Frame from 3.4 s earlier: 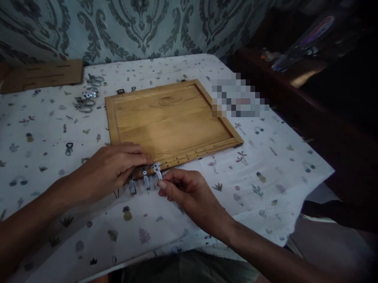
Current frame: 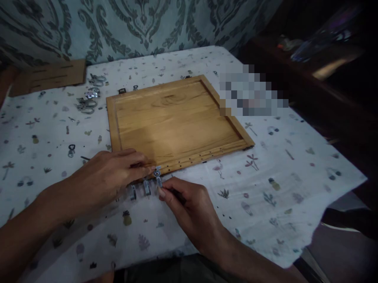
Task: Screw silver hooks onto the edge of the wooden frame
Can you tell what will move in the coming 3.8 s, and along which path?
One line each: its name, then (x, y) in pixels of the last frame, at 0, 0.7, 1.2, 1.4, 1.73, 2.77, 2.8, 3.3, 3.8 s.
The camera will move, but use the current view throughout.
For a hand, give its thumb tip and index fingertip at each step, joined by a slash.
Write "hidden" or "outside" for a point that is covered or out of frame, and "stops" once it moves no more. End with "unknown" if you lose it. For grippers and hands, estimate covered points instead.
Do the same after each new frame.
yellow-handled screwdriver: (87, 159) (86, 159) (87, 159) (87, 159) (88, 159) (60, 191) (60, 190) (80, 163) (155, 126)
left hand: (136, 175)/(156, 172) (137, 174)/(156, 172) (140, 173)/(153, 172) (140, 174)/(154, 172) (138, 174)/(156, 172) (68, 140)/(78, 140) (68, 140)/(78, 140) (74, 110)/(83, 124) (161, 89)/(158, 97)
right hand: (159, 188)/(161, 202) (161, 188)/(159, 195) (175, 183)/(161, 172) (177, 181)/(161, 173) (178, 181)/(162, 174) (177, 178)/(161, 173) (177, 178)/(161, 174) (177, 180)/(161, 173) (177, 175)/(162, 172)

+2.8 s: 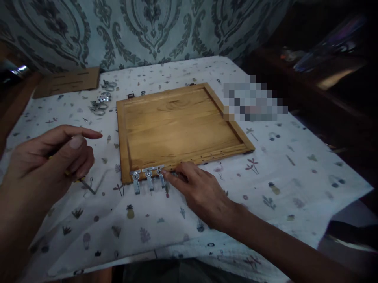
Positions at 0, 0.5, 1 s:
yellow-handled screwdriver: (77, 178) (91, 158) (159, 128)
left hand: (86, 135)/(94, 135) (90, 110)/(96, 123) (166, 94)/(163, 101)

